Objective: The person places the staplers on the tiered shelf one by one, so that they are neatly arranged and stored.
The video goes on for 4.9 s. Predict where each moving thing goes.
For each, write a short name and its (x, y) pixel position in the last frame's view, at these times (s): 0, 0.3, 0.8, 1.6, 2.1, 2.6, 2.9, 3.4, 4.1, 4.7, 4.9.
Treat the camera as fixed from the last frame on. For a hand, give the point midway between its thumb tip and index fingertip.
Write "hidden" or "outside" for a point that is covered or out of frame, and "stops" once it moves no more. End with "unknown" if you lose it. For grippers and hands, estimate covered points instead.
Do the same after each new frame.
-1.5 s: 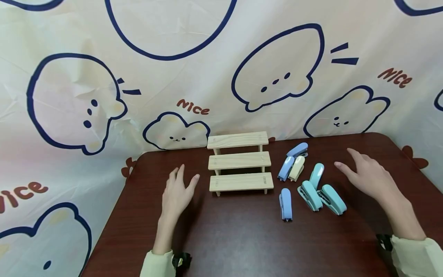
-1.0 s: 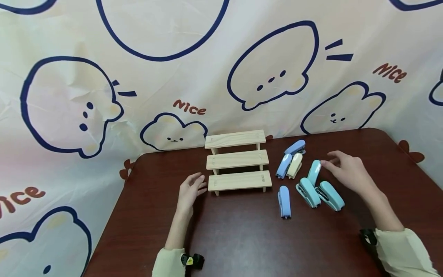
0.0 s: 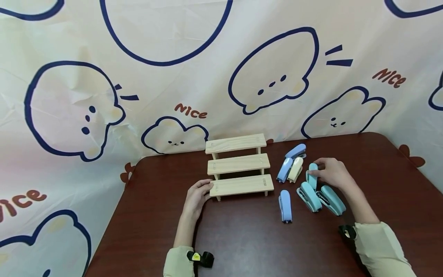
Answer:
teal stapler: (312, 175) (312, 175) (315, 173) (301, 136) (281, 128) (265, 128) (262, 129) (259, 132) stops
right hand: (308, 169) (306, 171) (312, 166) (297, 127) (277, 119) (260, 119) (257, 120) (254, 124) (250, 127) (260, 124) (275, 130)

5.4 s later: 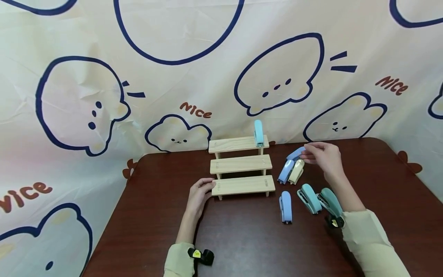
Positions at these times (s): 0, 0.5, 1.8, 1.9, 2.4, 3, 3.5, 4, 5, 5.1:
cream stapler: (296, 172) (296, 172) (297, 172) (297, 172) (300, 172) (302, 171) (305, 165) (307, 150) (298, 124) (297, 123)
right hand: (301, 144) (307, 154) (294, 165) (295, 165) (295, 167) (298, 169) (302, 161) (306, 144) (297, 116) (297, 115)

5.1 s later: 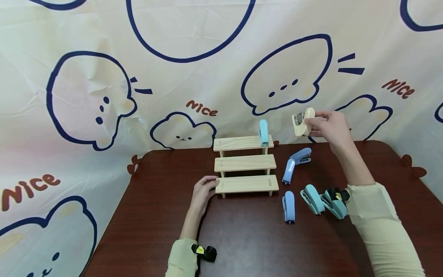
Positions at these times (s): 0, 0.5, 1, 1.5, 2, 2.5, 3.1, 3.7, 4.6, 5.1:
cream stapler: (304, 123) (300, 119) (292, 115) (284, 114) (275, 115) (268, 117) (260, 120) (255, 122) (250, 127) (247, 130)
right hand: (303, 115) (299, 111) (291, 109) (283, 107) (274, 108) (266, 110) (258, 114) (253, 116) (248, 121) (245, 123)

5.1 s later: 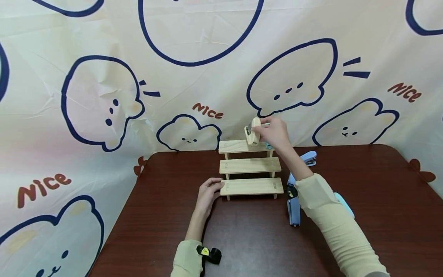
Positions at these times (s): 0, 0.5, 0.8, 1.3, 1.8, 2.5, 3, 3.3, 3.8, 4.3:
right hand: (250, 125) (249, 126) (248, 128) (248, 130) (245, 130) (275, 129) (297, 143) (296, 152) (296, 161) (291, 167)

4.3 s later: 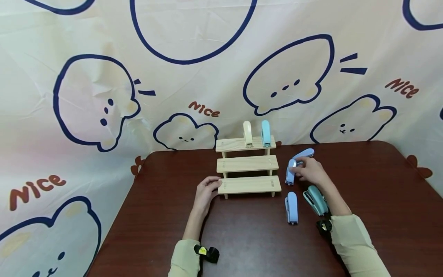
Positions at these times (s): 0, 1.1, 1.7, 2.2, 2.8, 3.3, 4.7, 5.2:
blue stapler: (291, 172) (288, 172) (290, 168) (293, 164) (295, 159) (296, 153) (292, 136) (289, 132)
right hand: (288, 165) (285, 169) (289, 164) (292, 160) (296, 155) (296, 149) (292, 132) (289, 126)

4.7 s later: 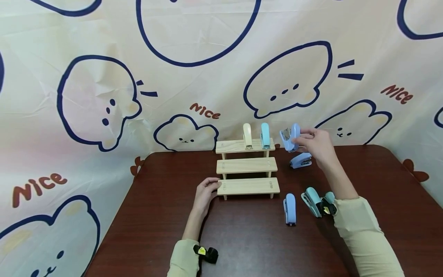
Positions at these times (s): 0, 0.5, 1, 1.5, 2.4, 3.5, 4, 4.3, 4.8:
blue stapler: (291, 138) (288, 134) (286, 130) (283, 129) (275, 127) (265, 126) (261, 126) (259, 127) (251, 129)
right hand: (291, 134) (288, 129) (286, 126) (283, 124) (275, 122) (264, 122) (261, 123) (258, 123) (250, 127)

